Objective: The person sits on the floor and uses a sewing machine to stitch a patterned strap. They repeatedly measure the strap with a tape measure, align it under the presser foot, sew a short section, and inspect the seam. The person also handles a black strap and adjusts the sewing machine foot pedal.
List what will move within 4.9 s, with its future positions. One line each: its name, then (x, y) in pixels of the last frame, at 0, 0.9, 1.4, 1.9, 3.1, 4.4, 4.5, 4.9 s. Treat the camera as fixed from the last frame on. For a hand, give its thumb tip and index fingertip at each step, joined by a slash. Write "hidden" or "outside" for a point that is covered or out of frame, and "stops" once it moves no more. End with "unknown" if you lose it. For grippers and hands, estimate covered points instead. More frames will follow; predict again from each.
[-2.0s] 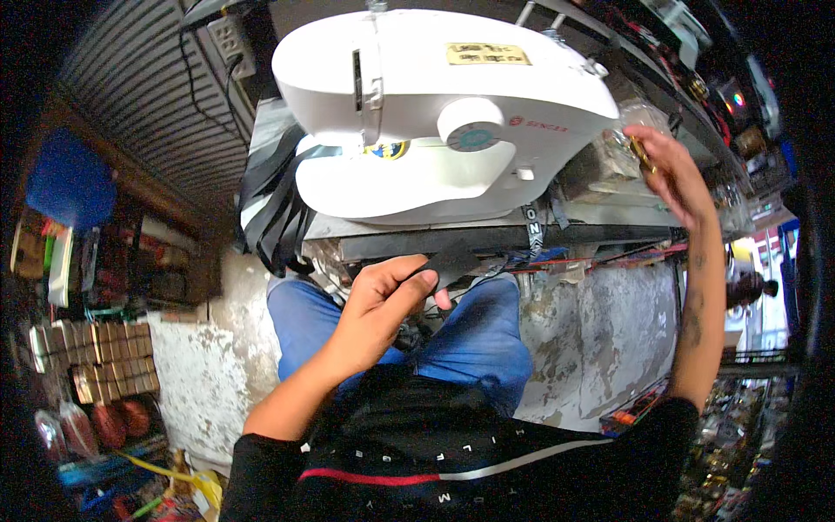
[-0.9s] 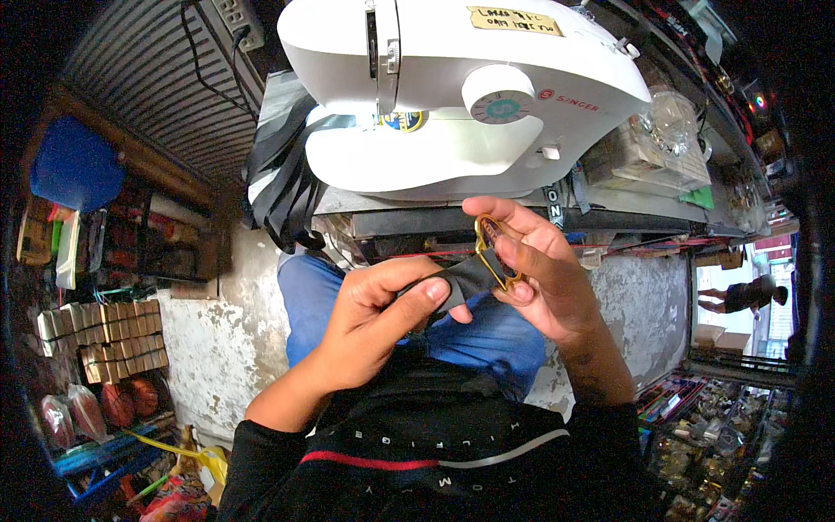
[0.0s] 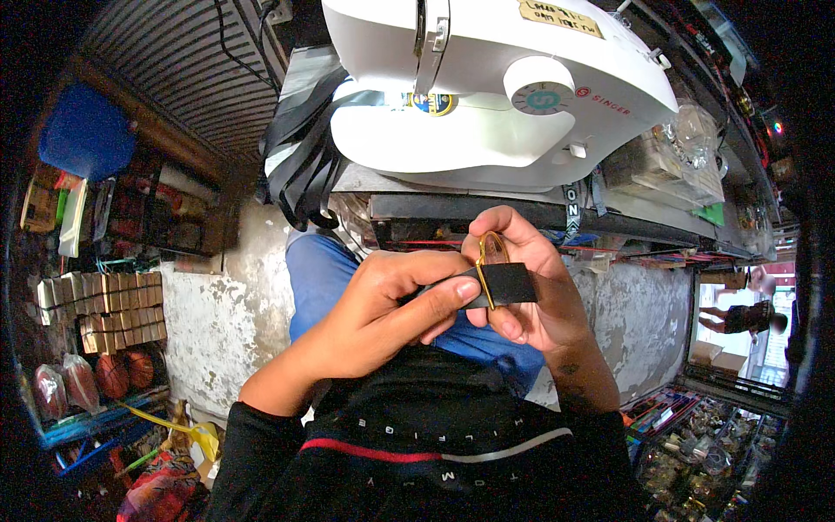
black patterned lanyard strap: (496, 284) (491, 304) (458, 295) (469, 294) (454, 267) (343, 190) stops
gold medal with blue champion label: (492, 257) (493, 270) (522, 279) (520, 282) (514, 260) (433, 124) stops
left hand: (470, 282)/(470, 316) (477, 307)/(474, 322) (470, 314)/(444, 306) (464, 318)/(446, 303) (433, 264)/(424, 258) (389, 120)/(380, 92) stops
right hand: (522, 264)/(469, 223) (494, 287)/(474, 252) (481, 292)/(497, 260) (490, 304)/(489, 285) (471, 268)/(477, 251) (426, 142)/(425, 113) stops

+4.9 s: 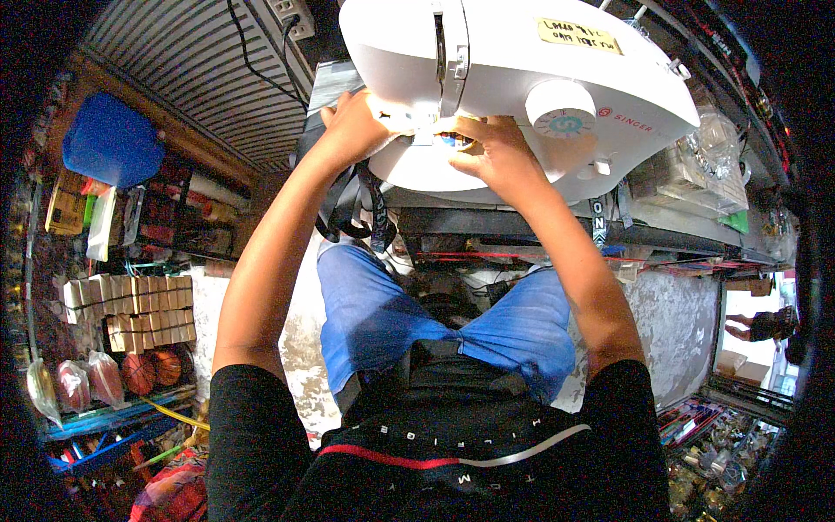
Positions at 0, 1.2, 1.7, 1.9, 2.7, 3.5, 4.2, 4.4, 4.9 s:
black patterned lanyard strap: (376, 206) (374, 205) (365, 152) (316, 167) (332, 191) stops
gold medal with blue champion label: (457, 140) (462, 127) (468, 128) (460, 118) stops
black patterned lanyard strap: hidden hidden hidden hidden hidden hidden (647, 439) (612, 336) (562, 334)
left hand: (412, 133)/(404, 107) (409, 117)/(397, 98) (378, 115)/(370, 90) (302, 121)/(280, 125) outside outside (604, 494)/(655, 397) (592, 380)/(630, 318) (491, 290)/(504, 211)
right hand: (452, 160)/(450, 128) (455, 146)/(464, 117) (453, 144)/(463, 123) (512, 210)/(522, 202) (620, 31)/(625, 33) unknown

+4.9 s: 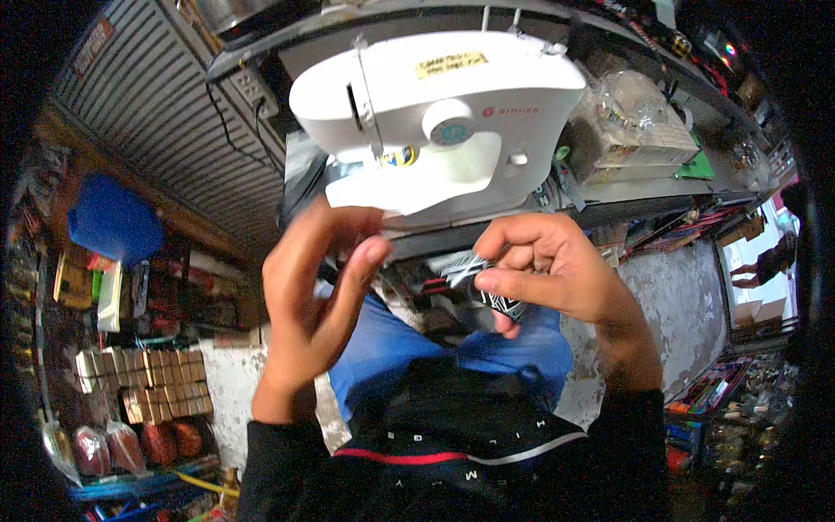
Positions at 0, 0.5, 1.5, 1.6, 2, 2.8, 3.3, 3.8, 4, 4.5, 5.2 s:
black patterned lanyard strap: (483, 281) (447, 256) (368, 260) (376, 267) (362, 297) (367, 282) (377, 276) (378, 273) (378, 273) (374, 273) (391, 279)
left hand: (412, 257)/(408, 201) (423, 265)/(450, 270) (297, 261)/(370, 245) (358, 308)/(412, 275) (347, 277)/(353, 246) (332, 260)/(337, 236) (363, 273)/(343, 235) (367, 271)/(340, 235) (367, 273)/(340, 234) (368, 275)/(337, 236) (372, 280)/(346, 242)
right hand: (483, 277)/(476, 273) (490, 271)/(482, 262) (364, 257)/(343, 239) (360, 243)/(341, 230) (413, 289)/(399, 271) (413, 309)/(411, 290) (433, 285)/(428, 286) (442, 270)/(430, 274) (440, 275)/(432, 276) (438, 282)/(432, 279) (439, 282)/(436, 283)

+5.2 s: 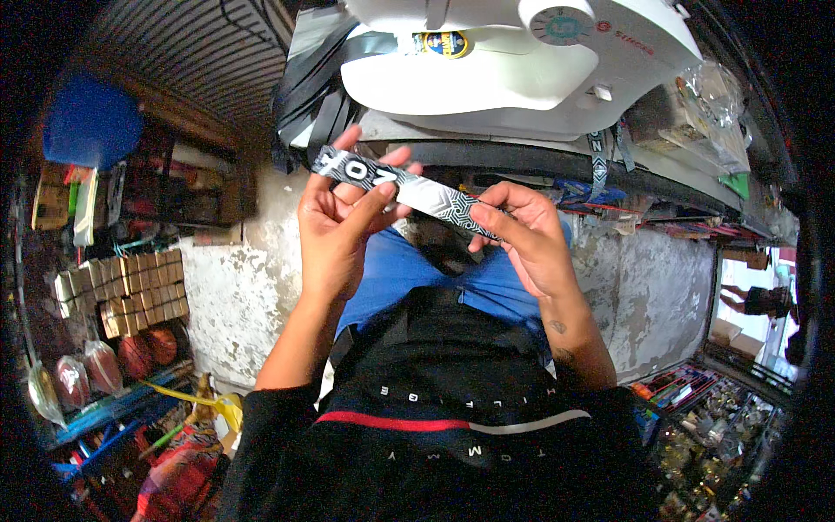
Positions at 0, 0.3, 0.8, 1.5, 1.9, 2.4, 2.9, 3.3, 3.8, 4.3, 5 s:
black patterned lanyard strap: (415, 192) (471, 217) (517, 179) (550, 205) (551, 197) (518, 222) (492, 200) (508, 213) (511, 225) (513, 231) (509, 209)
gold medal with blue champion label: hidden hidden hidden hidden hidden hidden hidden hidden hidden (719, 71) (606, 175)
left hand: (391, 190)/(360, 136) (437, 252)/(447, 232) (485, 199)/(482, 200) (544, 212)/(550, 231) (531, 200)/(536, 228) (501, 225)/(504, 256) (479, 211)/(485, 244) (497, 216)/(501, 253) (499, 228)/(502, 263) (502, 234)/(505, 269) (490, 215)/(492, 264)
right hand: (478, 210)/(472, 208) (494, 215)/(491, 218) (538, 253)/(536, 179) (548, 212)/(558, 212) (543, 211)/(547, 200) (691, 97)/(692, 89) (697, 88)/(701, 81) (708, 92)/(707, 84) (705, 74)/(708, 74) (715, 78)/(723, 74) (628, 181)/(606, 123)

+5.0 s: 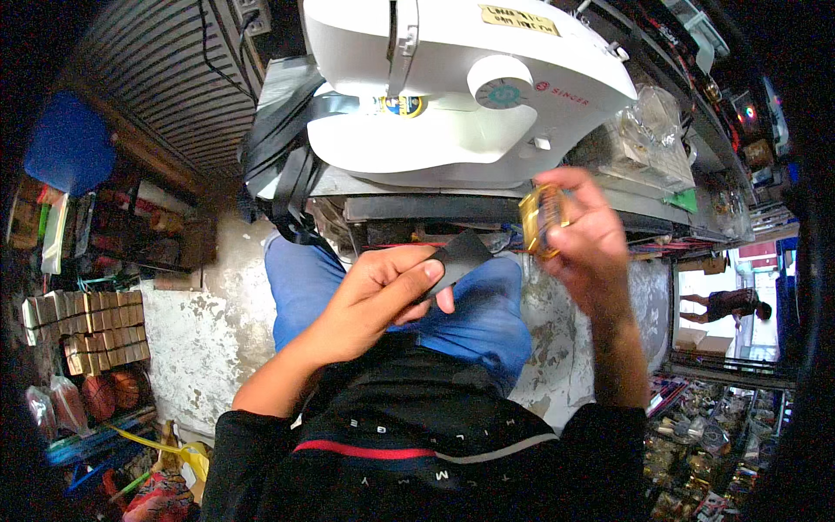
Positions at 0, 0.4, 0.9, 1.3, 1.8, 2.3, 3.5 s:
black patterned lanyard strap: (457, 257) (468, 279) (475, 295) (477, 297) (475, 305) (477, 306) (444, 302)
gold medal with blue champion label: (543, 219) (507, 247) (516, 256) (517, 262) (506, 272) (486, 272) (495, 289)
left hand: (440, 264)/(444, 306) (449, 283)/(454, 327) (459, 302)/(456, 336) (457, 305)/(451, 340) (457, 312)/(455, 346) (459, 310)/(458, 346) (462, 325)/(435, 326)
right hand: (561, 223)/(543, 172) (511, 235)/(483, 197) (525, 255)/(487, 212) (522, 263)/(486, 216) (512, 270)/(476, 229) (493, 286)/(468, 239) (465, 313)/(479, 269)

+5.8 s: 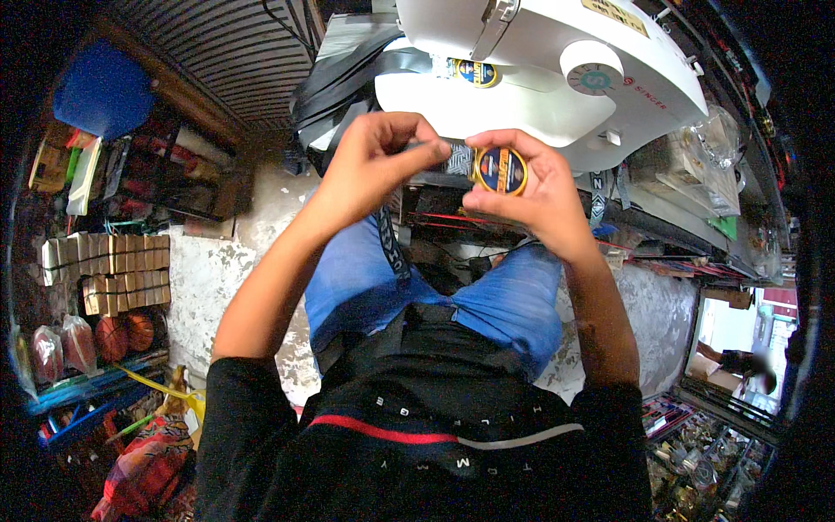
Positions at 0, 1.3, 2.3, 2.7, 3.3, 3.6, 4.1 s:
black patterned lanyard strap: (450, 161) (379, 145) stops
gold medal with blue champion label: (500, 170) (476, 92) (472, 96) (471, 96) (476, 94) (476, 90) (482, 85)
left hand: (446, 155)/(440, 164) (428, 87)/(422, 65) (433, 85)/(422, 62) (431, 84)/(421, 61) (430, 81)/(421, 62) (430, 78)/(416, 58) (429, 73)/(414, 53)
right hand: (473, 190)/(475, 147) (464, 115)/(461, 89) (462, 115)/(467, 85) (462, 116)/(469, 85) (464, 112)/(471, 84) (465, 106)/(475, 80) (465, 101)/(477, 77)

